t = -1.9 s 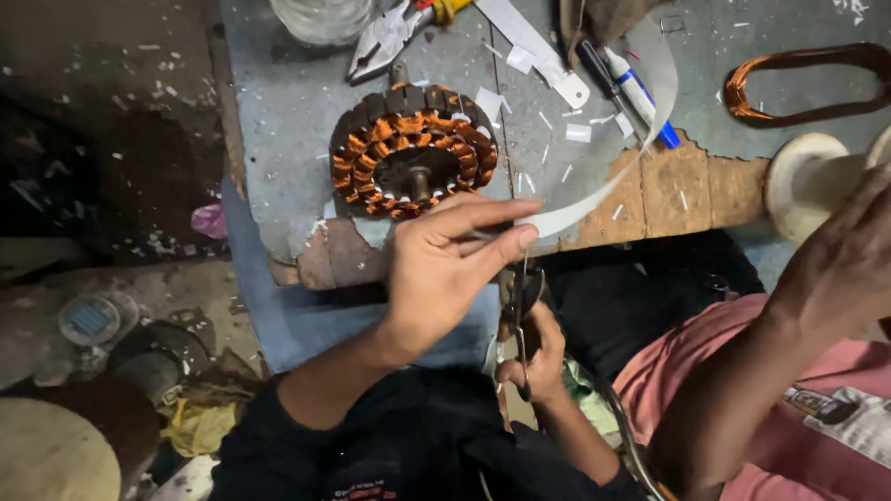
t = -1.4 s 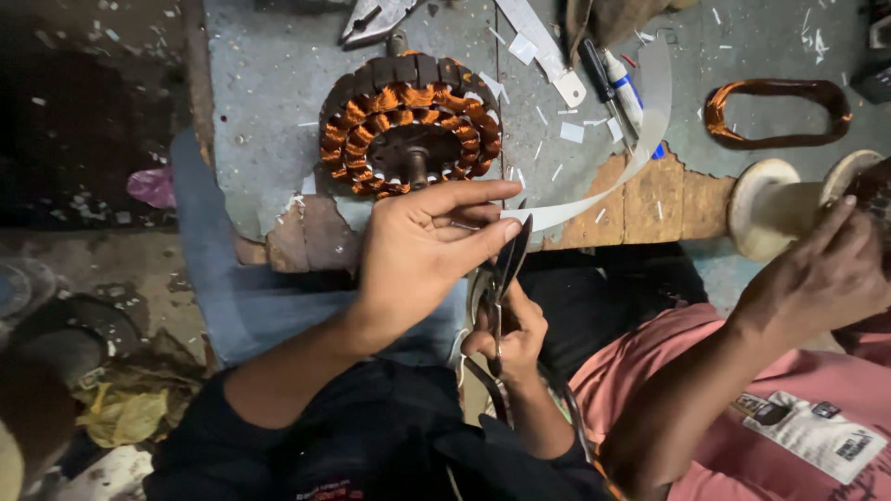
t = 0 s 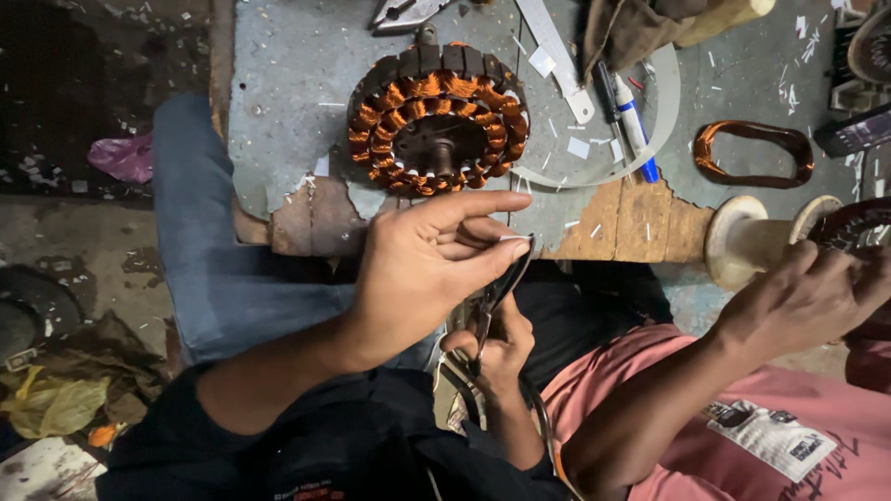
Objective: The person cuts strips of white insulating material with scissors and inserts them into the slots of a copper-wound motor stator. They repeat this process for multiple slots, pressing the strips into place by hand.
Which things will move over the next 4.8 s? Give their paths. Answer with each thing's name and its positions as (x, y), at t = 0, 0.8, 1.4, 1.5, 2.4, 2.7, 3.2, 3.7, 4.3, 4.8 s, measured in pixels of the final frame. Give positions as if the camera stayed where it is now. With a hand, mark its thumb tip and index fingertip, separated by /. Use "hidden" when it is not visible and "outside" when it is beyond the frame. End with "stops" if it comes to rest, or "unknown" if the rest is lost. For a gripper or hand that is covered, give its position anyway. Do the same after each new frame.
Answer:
copper-wound motor stator with shaft: (439, 122) (439, 122) (439, 122) (439, 122) (460, 110) (457, 153) (482, 211) (477, 223) stops
metal scissors: (487, 306) (616, 168) (616, 149) (608, 157) stops
small white insulation piece: (515, 238) (473, 240) (464, 244) (465, 248) (595, 264) (587, 263) (537, 253) (531, 254) (535, 256) (538, 257)
left hand: (514, 246)/(523, 198) (457, 246)/(467, 226) (451, 248)/(461, 228) (454, 251)/(462, 226) (466, 97)/(478, 17) (469, 168)/(482, 96) (504, 258)/(524, 186) (515, 257)/(541, 197) (514, 258)/(538, 205) (516, 257)/(537, 205)
right hand: (447, 336)/(487, 272) (571, 211)/(653, 149) (607, 229)/(638, 182) (599, 245)/(613, 202) (597, 268)/(621, 260) (590, 267)/(623, 256) (528, 252)/(547, 263) (527, 260)/(548, 259) (521, 291)/(538, 254) (528, 283)/(539, 259)

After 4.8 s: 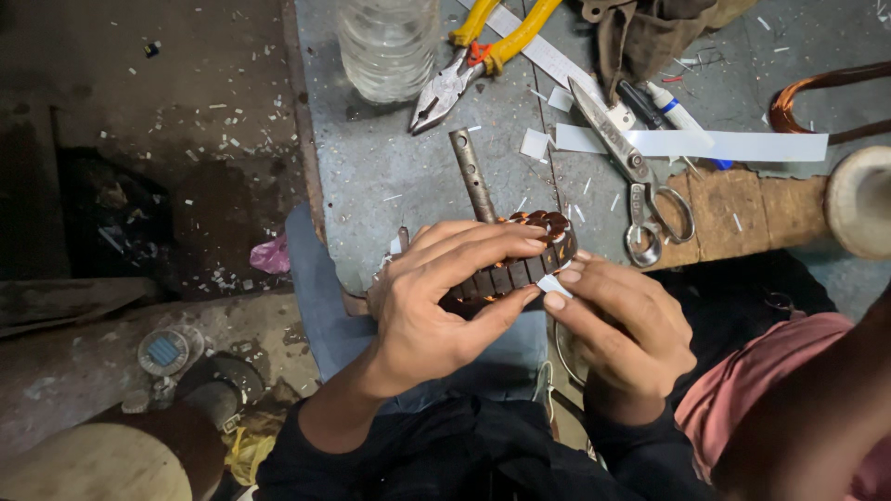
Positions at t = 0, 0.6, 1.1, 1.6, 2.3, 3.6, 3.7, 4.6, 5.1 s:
small white insulation piece: (553, 285) (559, 288) (558, 287) (553, 292) (550, 295) (534, 323) (533, 323) (545, 280) hidden
left hand: (528, 291)/(530, 242) (532, 293)/(533, 243) (533, 304)/(533, 241) (535, 311)/(530, 246) (529, 318)/(527, 256) (535, 334)/(513, 278) (534, 335)/(515, 278) (510, 303)/(465, 215) (520, 299)/(512, 230)
right hand: (548, 311)/(552, 288) (553, 300)/(554, 292) (558, 297)/(548, 289) (559, 310)/(551, 296) (571, 322)/(542, 301) (532, 319)/(544, 275) (534, 317)/(545, 273) (541, 279)/(565, 226) (551, 257)/(550, 264)

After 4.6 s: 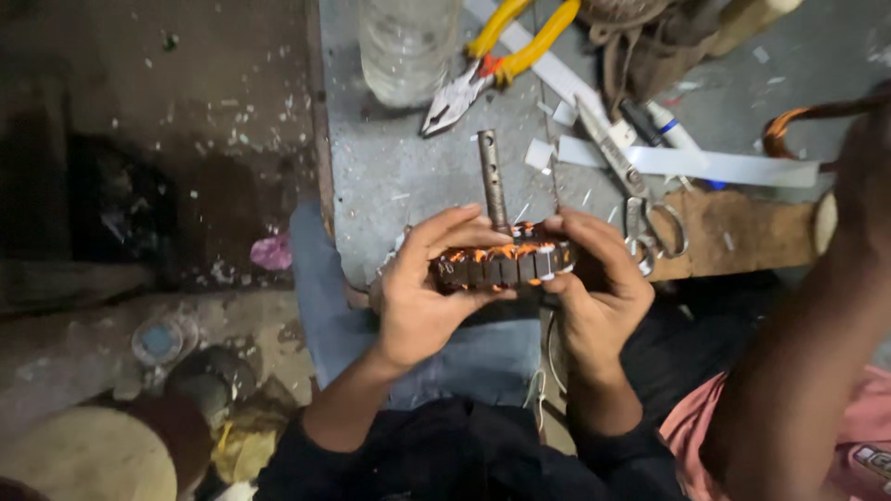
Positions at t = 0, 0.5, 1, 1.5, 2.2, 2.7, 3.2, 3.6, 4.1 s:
copper-wound motor stator with shaft: (501, 262) (506, 247) (501, 219) (484, 199) (464, 190) stops
metal scissors: (631, 181) (631, 181) (631, 181) (629, 178) (661, 152) (602, 75) (547, 366) (610, 369) (643, 267)
long white insulating strip: (688, 163) (688, 163) (688, 163) (688, 163) (688, 163) (685, 179) (588, 272) (549, 282) (553, 248)
left hand: (515, 290)/(478, 205) (525, 287)/(522, 220) (521, 235)/(519, 188) (482, 184)/(473, 131) (363, 279)/(341, 249) (451, 330)/(453, 320) (462, 306)/(475, 268) (470, 311)/(469, 283) (446, 296)/(447, 267)
right hand: (544, 272)/(569, 225) (554, 252)/(553, 258) (566, 226)/(554, 216) (649, 269)/(654, 219) (631, 199)/(681, 163) (606, 139)/(643, 84) (537, 289)/(580, 313) (559, 304)/(617, 329) (616, 242)/(656, 245)

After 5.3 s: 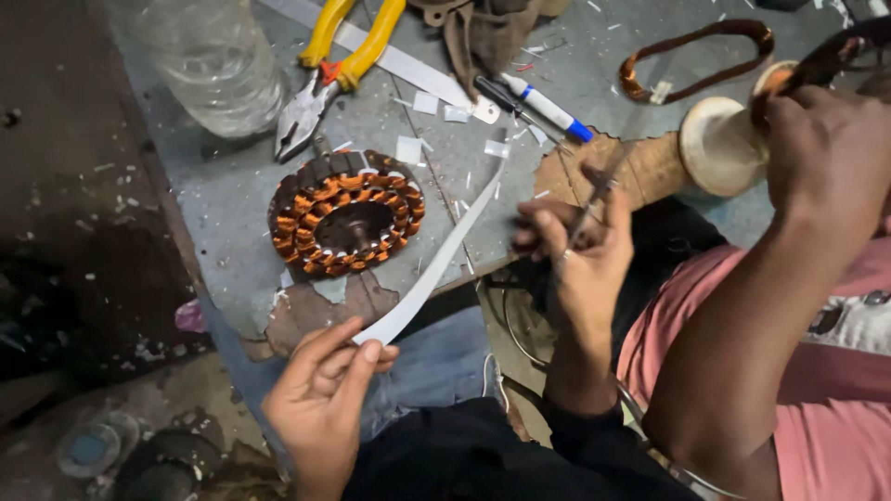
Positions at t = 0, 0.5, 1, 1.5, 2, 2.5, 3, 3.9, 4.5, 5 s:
metal scissors: (590, 212) (591, 258) (566, 175) (511, 362) (454, 367) (436, 362) (444, 358) (452, 355) (476, 339) (456, 351)
long white insulating strip: (452, 244) (438, 244) (464, 233) (451, 218) (438, 239) (431, 248) (448, 241) (468, 215) stops
small white insulation piece: hidden hidden hidden hidden hidden hidden hidden (393, 330) (426, 313) (412, 321)
left hand: (369, 353)/(356, 323) (372, 361)/(361, 334) (408, 322)/(400, 299) (404, 318)/(390, 292) (392, 331)/(379, 301) (382, 338)/(364, 303) (386, 337)/(370, 307) (384, 344)/(375, 327) (419, 323)/(403, 295) (415, 333)/(408, 295)
right hand: (541, 214)/(584, 169) (528, 288)/(584, 225) (523, 200)/(585, 130) (494, 409)/(494, 343) (457, 421)/(445, 328) (446, 428)/(434, 334) (434, 414)/(438, 326) (443, 421)/(436, 324) (460, 413)/(458, 348) (457, 425)/(451, 324)

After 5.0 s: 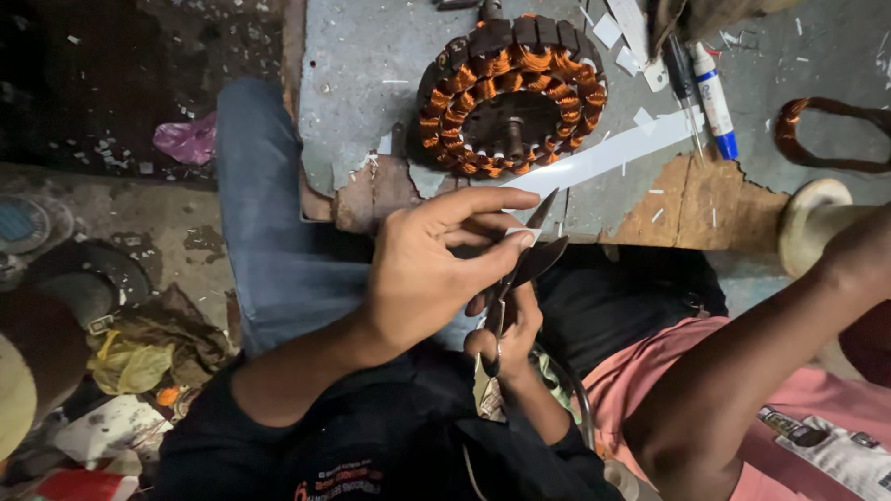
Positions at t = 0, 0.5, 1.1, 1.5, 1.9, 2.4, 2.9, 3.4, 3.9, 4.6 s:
copper-wound motor stator with shaft: (511, 97) (511, 97) (511, 97) (511, 97) (511, 97) (511, 97) (527, 85) (543, 167) (542, 178) (549, 182)
metal scissors: (504, 285) (500, 288) (698, 134) (653, 131) (652, 142) stops
small white insulation piece: (522, 232) (516, 238) (517, 229) (484, 229) (514, 245) (596, 264) (629, 238) (608, 235) (595, 216) (611, 211)
left hand: (521, 246)/(530, 203) (517, 251)/(526, 206) (497, 230)/(507, 207) (468, 234)/(478, 215) (481, 247)/(493, 218) (500, 153)/(492, 67) (541, 82)/(553, 12) (566, 206)/(580, 125) (569, 227)/(580, 145) (580, 213)/(606, 153)
right hand: (475, 355)/(496, 258) (451, 324)/(489, 262) (622, 180)/(739, 121) (613, 200)/(676, 157) (574, 285)/(576, 265) (599, 273)/(620, 270) (630, 249)/(657, 243) (589, 236)/(622, 245) (585, 219)/(614, 221) (598, 226)/(613, 214)

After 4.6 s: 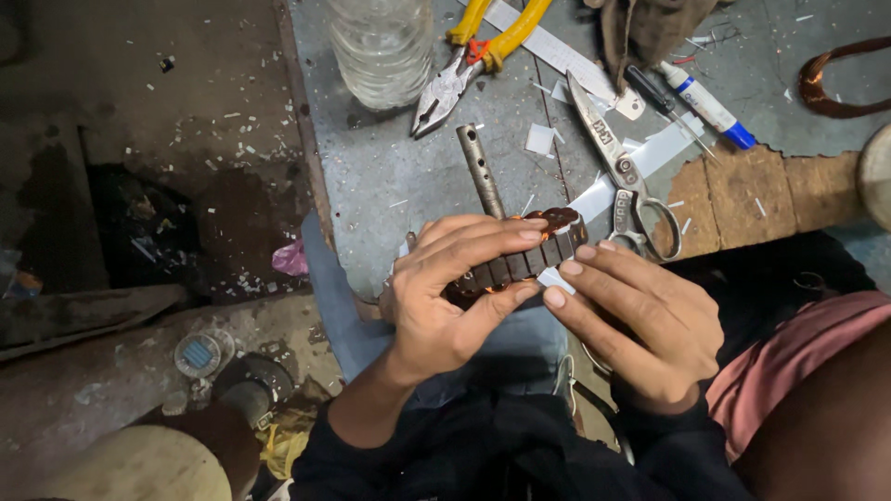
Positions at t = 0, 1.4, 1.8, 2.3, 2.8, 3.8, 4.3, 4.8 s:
copper-wound motor stator with shaft: (508, 259) (523, 261) (524, 258) (526, 259) (529, 255) (512, 285) (504, 278) (505, 278)
small white insulation piece: (554, 280) (581, 286) (578, 280) (579, 281) (566, 276) (548, 313) (539, 329) (538, 329)
left hand: (532, 286)/(526, 237) (537, 297)/(529, 250) (537, 292)/(529, 244) (539, 291)/(531, 243) (548, 294)/(535, 240) (540, 333)/(497, 284) (529, 338)/(503, 320) (527, 333)/(503, 317)
right hand: (551, 293)/(551, 286) (580, 312)/(587, 287) (581, 310)/(583, 285) (579, 305)/(581, 284) (577, 305)/(563, 271) (536, 319)/(563, 264) (528, 339)/(562, 298) (526, 334)/(559, 302)

